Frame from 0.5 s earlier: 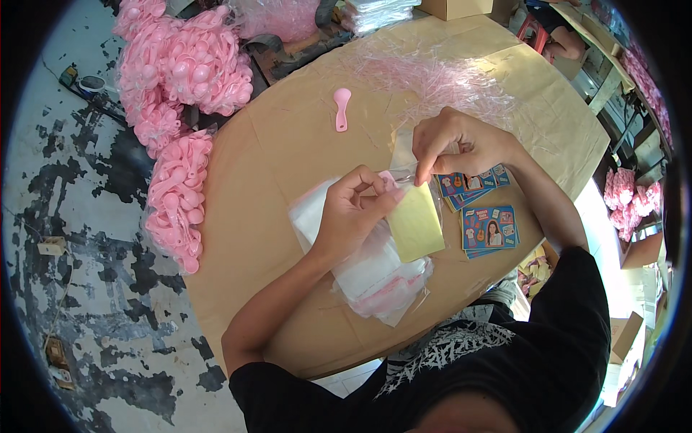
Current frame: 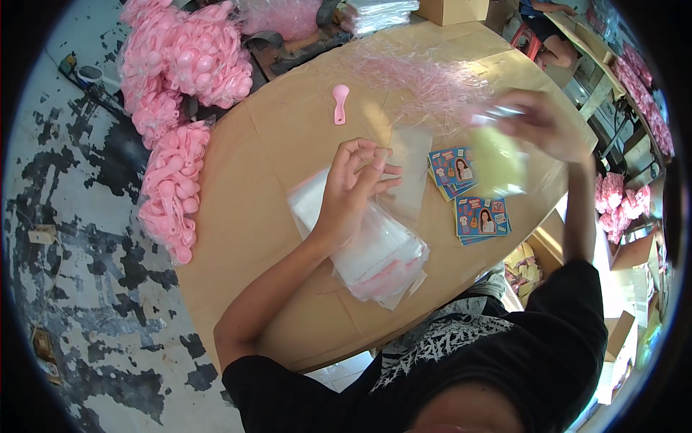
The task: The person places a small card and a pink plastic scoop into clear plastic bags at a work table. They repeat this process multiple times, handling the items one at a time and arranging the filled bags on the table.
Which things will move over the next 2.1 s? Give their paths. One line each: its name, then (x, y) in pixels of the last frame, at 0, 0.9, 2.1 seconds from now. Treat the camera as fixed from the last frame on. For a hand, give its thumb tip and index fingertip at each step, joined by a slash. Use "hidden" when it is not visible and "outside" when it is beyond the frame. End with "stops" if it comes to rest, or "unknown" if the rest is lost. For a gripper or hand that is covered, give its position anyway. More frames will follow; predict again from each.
empty clear plastic bag: (408, 170) (404, 155) (413, 165)
left hand: (379, 162)/(375, 146) (361, 151)/(367, 148) (374, 158)/(377, 159)
right hand: (503, 137)/(488, 124) (418, 194)/(416, 184) (414, 146)/(407, 133)

